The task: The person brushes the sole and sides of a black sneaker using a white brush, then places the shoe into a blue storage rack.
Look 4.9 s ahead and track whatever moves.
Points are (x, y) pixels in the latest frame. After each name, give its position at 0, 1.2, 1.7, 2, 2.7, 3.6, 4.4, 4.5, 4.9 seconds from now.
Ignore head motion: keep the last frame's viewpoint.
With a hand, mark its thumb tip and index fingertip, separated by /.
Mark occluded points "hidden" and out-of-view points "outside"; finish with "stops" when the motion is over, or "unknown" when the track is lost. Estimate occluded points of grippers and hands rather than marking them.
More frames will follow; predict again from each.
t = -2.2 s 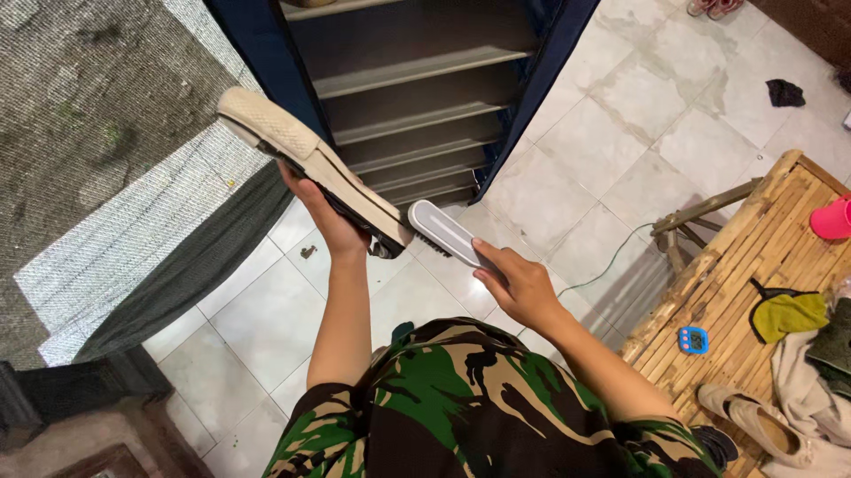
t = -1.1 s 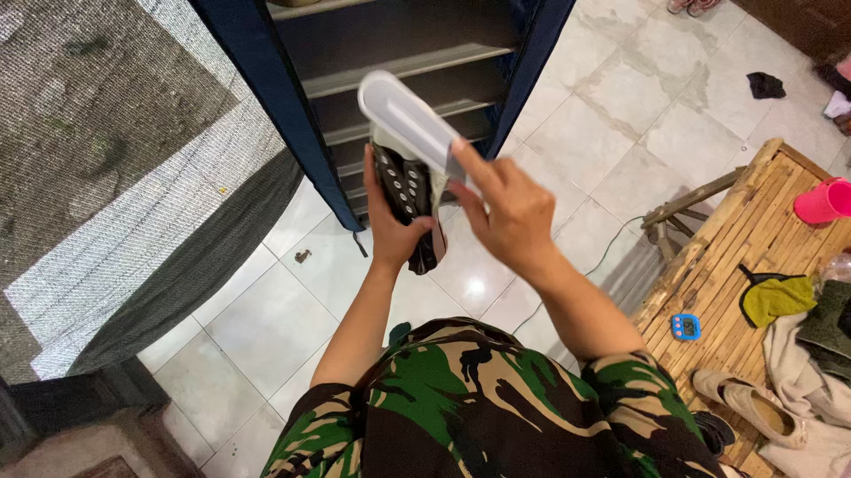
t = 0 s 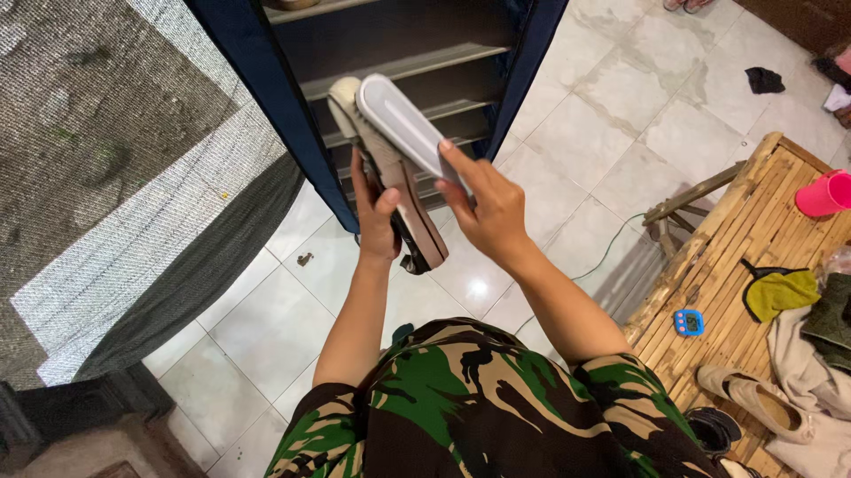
black sneaker with cream sole rim: (390, 179) (394, 183) (383, 171) (379, 170) (361, 157) (340, 152) stops
white shoe brush: (412, 131) (395, 151) (425, 147) (423, 165) (410, 205) (424, 218) (424, 237) (428, 238) (439, 214)
left hand: (399, 193)/(362, 142) (355, 178)/(391, 160) (343, 171)/(381, 154) (337, 166)/(377, 146) (318, 163)/(375, 133) (295, 161)/(346, 127) (289, 160)/(336, 122) (287, 160)/(335, 122) (294, 163)/(342, 125)
right hand: (440, 178)/(448, 141) (434, 182)/(437, 148) (448, 191)/(457, 157) (449, 201)/(457, 167) (440, 240)/(438, 210) (452, 249)/(451, 218) (457, 261)/(453, 231) (460, 260)/(456, 232) (463, 247)/(462, 220)

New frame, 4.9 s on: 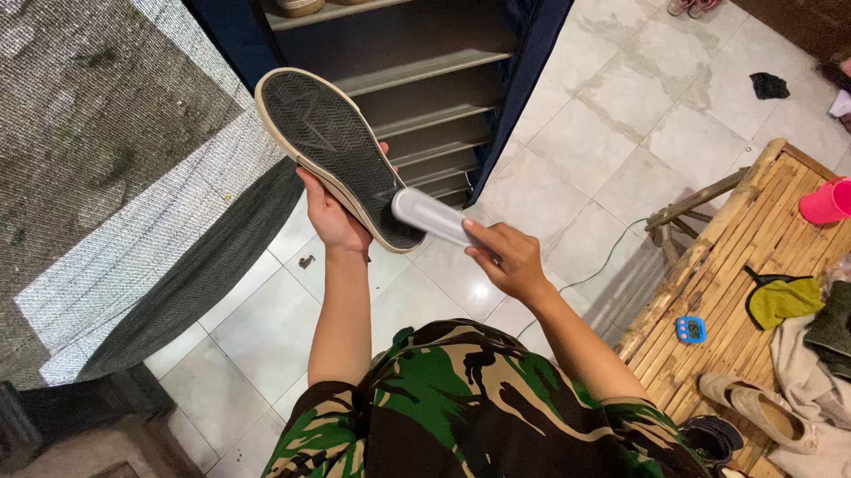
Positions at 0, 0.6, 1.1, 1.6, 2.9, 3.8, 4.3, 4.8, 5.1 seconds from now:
black sneaker with cream sole rim: (340, 158) (369, 163) (393, 170) (403, 184) (430, 197) (422, 193) (391, 168) (376, 165) (415, 195)
white shoe brush: (440, 220) (434, 215) (431, 219) (454, 195) (448, 148) (456, 152) (420, 205) (419, 234) (429, 154)
left hand: (296, 170)/(344, 133) (326, 171)/(383, 143) (348, 177)/(406, 155) (364, 183)/(400, 170) (388, 198)/(420, 192) (379, 190)/(414, 185) (365, 175)/(389, 166) (336, 174)/(372, 155) (374, 190)/(406, 186)
right hand: (464, 254)/(463, 226) (457, 251)/(458, 222) (457, 249)/(461, 222) (474, 226)/(488, 196) (477, 191)/(492, 163) (468, 196)/(488, 171) (456, 230)/(460, 204) (457, 257)/(454, 231) (468, 195)/(476, 168)

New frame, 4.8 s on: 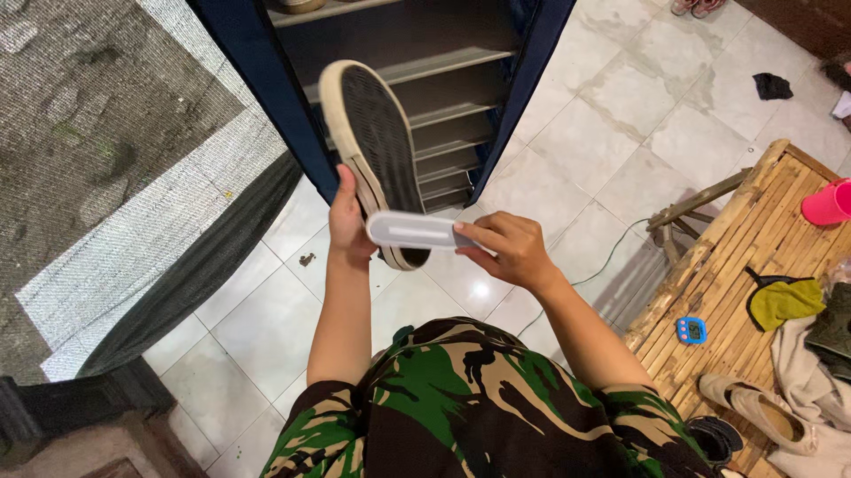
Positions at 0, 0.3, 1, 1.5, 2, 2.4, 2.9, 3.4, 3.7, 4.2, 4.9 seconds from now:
black sneaker with cream sole rim: (376, 162) (416, 192) (377, 168) (336, 161) (344, 160) (325, 161) (346, 158) (368, 165) (387, 174) (408, 188) (413, 189)
white shoe brush: (419, 231) (429, 151) (451, 156) (442, 204) (417, 231) (432, 231) (441, 210) (432, 209) (436, 207) (452, 190) (465, 183)
left hand: (336, 171)/(372, 152) (375, 187)/(407, 183) (337, 166)/(392, 148) (292, 168)/(324, 126) (299, 179)/(323, 142) (283, 180)/(308, 143) (306, 176)/(342, 135) (329, 179)/(377, 145) (350, 184)/(392, 156) (372, 190)/(404, 174) (373, 193)/(406, 181)
right hand: (457, 255)/(454, 229) (468, 192)/(476, 165) (472, 196)/(481, 169) (463, 238)/(467, 212) (441, 258)/(453, 234) (459, 253)/(465, 231) (463, 241)/(474, 215) (452, 248)/(460, 222) (452, 246)/(463, 223) (465, 227)/(489, 203) (477, 217)/(503, 195)

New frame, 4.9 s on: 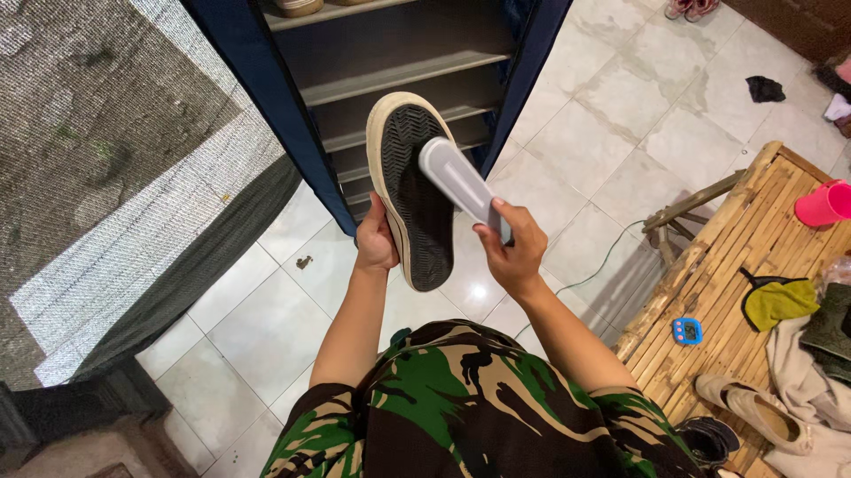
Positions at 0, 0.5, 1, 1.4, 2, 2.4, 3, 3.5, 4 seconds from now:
black sneaker with cream sole rim: (411, 191) (421, 194) (427, 198) (425, 196) (432, 180) (416, 165) (433, 199) (377, 189) (391, 194)
white shoe brush: (463, 185) (444, 203) (460, 165) (459, 162) (475, 146) (455, 182) (483, 149) (435, 202) (435, 116)
left hand: (371, 195)/(404, 183) (378, 195)/(411, 184) (383, 196)/(415, 189) (418, 218)/(426, 181) (417, 217)/(408, 159) (413, 223)/(398, 156) (420, 237)/(416, 193) (358, 200)/(386, 171) (361, 194)/(409, 194)
right hand: (475, 219)/(501, 197) (463, 235)/(483, 214) (480, 201)/(507, 176) (498, 194)/(521, 165) (502, 197)/(508, 167) (485, 217)/(488, 190) (512, 189)/(516, 160) (466, 230)/(467, 200) (463, 166)/(466, 139)

